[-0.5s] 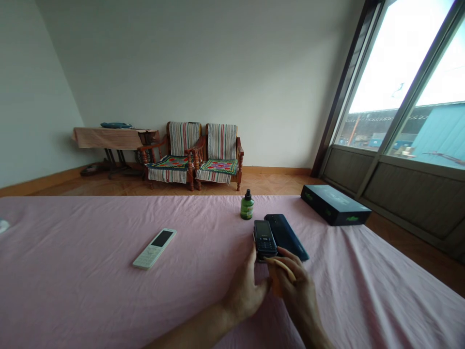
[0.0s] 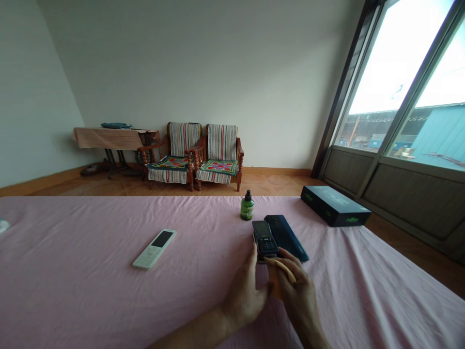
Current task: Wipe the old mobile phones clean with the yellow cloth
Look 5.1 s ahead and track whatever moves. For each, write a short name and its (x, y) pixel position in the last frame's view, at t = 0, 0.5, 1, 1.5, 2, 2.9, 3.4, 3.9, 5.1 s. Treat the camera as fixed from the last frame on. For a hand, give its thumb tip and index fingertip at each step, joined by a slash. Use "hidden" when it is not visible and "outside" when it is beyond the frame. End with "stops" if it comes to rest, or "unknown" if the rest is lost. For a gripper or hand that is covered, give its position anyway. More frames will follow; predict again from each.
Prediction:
white keypad phone: (155, 248) (161, 243) (183, 266) (215, 291) (212, 301) (211, 300) (209, 304) (211, 303) (213, 298)
yellow cloth: (280, 272) (279, 277) (276, 279) (265, 287) (242, 287) (221, 279) (216, 283) (216, 282) (224, 274)
left hand: (268, 284)/(258, 241) (169, 254)/(165, 227) (184, 272)/(185, 242) (216, 338)/(216, 250) outside/(214, 257) (218, 348)/(210, 251) (218, 346)/(211, 253) (218, 348)/(218, 269) (218, 347)/(218, 269)
right hand: (276, 266)/(269, 261) (277, 269)/(273, 262) (273, 271)/(267, 265) (259, 279)/(252, 275) (236, 282)/(229, 268) (221, 277)/(212, 287) (219, 282)/(207, 290) (224, 284)/(207, 284) (227, 274)/(216, 278)

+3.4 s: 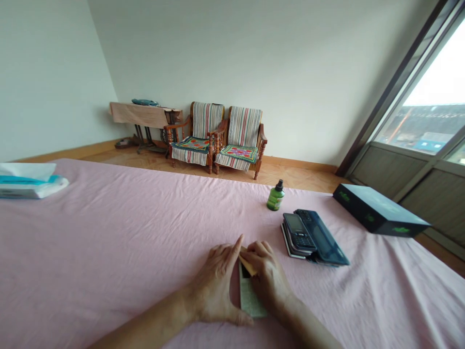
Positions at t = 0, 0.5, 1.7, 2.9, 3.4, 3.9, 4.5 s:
white keypad phone: (248, 285) (248, 283) (250, 280) (249, 282) (248, 284) (245, 276) (247, 276)
yellow cloth: (248, 265) (248, 263) (254, 257) (256, 258) (254, 265) (247, 285) (249, 290)
left hand: (251, 322)/(245, 236) (253, 325)/(249, 252) (253, 324)/(249, 252) (250, 329)/(247, 251) (249, 328)/(249, 254) (247, 331)/(246, 254) (248, 328)/(246, 249)
right hand: (251, 264)/(239, 269) (255, 267)/(239, 264) (257, 258)/(246, 260) (262, 257)/(250, 261) (258, 265)/(250, 272) (245, 279)/(236, 285) (244, 288)/(235, 285)

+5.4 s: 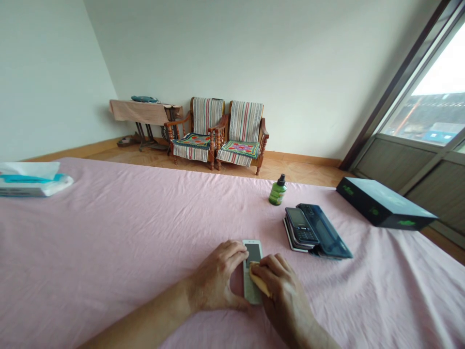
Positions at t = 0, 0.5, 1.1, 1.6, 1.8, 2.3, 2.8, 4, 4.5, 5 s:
yellow cloth: (258, 280) (259, 281) (253, 281) (263, 262) (265, 281) (256, 287) (254, 286) (270, 279) (262, 275) (258, 278)
right hand: (257, 280)/(246, 279) (260, 279)/(251, 282) (262, 283)/(246, 279) (268, 265)/(253, 259) (276, 285)/(258, 283) (260, 285)/(247, 284) (258, 285)/(246, 284) (267, 277)/(258, 281) (260, 275)/(253, 280) (257, 276)/(249, 278)

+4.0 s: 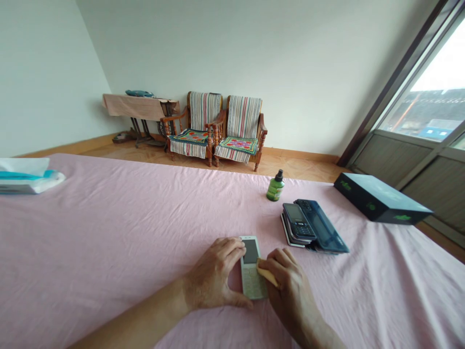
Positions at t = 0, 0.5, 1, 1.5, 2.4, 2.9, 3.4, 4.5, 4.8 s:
yellow cloth: (267, 274) (258, 271) (255, 274) (253, 272) (253, 275) (269, 267) (253, 276) (276, 256) (265, 246)
right hand: (264, 273)/(255, 277) (257, 270)/(250, 276) (254, 271)/(246, 274) (252, 270)/(242, 271) (253, 273)/(240, 269) (266, 261)/(257, 268) (251, 272)/(240, 268) (275, 255)/(264, 250) (264, 244)/(254, 247)

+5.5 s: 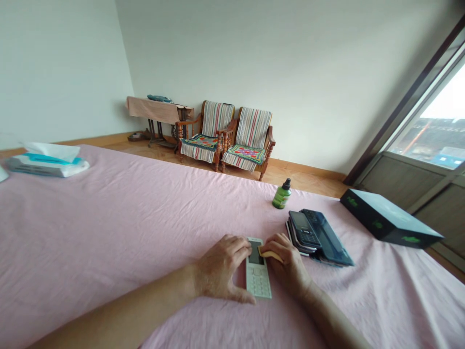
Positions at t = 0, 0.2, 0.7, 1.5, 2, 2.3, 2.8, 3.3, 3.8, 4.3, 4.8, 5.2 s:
yellow cloth: (270, 255) (273, 261) (275, 261) (265, 250) (253, 249) (264, 242) (257, 253) (268, 278) (279, 269) (273, 276) (280, 275) (274, 276)
left hand: (261, 314)/(257, 254) (261, 314)/(257, 255) (260, 312)/(258, 255) (258, 310)/(257, 243) (254, 308)/(254, 230) (255, 310)/(254, 226) (256, 309)/(255, 228) (256, 313)/(256, 234) (261, 314)/(256, 253) (264, 310)/(257, 257) stops
right hand: (268, 252)/(260, 257) (270, 257)/(264, 268) (271, 257)/(267, 267) (266, 247)/(259, 255) (254, 246)/(247, 253) (262, 243)/(251, 241) (258, 250)/(248, 255) (264, 275)/(256, 285) (273, 268)/(265, 266) (268, 270)/(259, 276) (274, 269)/(269, 279) (269, 270)/(261, 275)

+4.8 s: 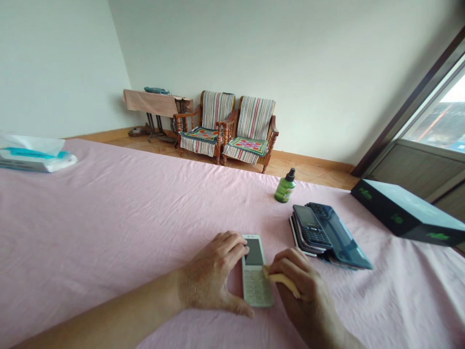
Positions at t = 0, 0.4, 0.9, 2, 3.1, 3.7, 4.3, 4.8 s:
yellow cloth: (281, 281) (274, 281) (275, 277) (256, 289) (261, 281) (263, 291) (268, 279) (265, 279)
left hand: (262, 327)/(255, 258) (262, 329)/(256, 258) (260, 327)/(255, 257) (255, 318)/(254, 256) (257, 318)/(255, 260) (255, 314)/(256, 255) (257, 321)/(255, 257) (257, 318)/(255, 259)
right hand: (274, 274)/(268, 286) (268, 274)/(258, 280) (269, 274)/(259, 280) (251, 290)/(241, 292) (260, 277)/(248, 288) (258, 287)/(247, 298) (263, 275)/(252, 281) (262, 276)/(250, 284)

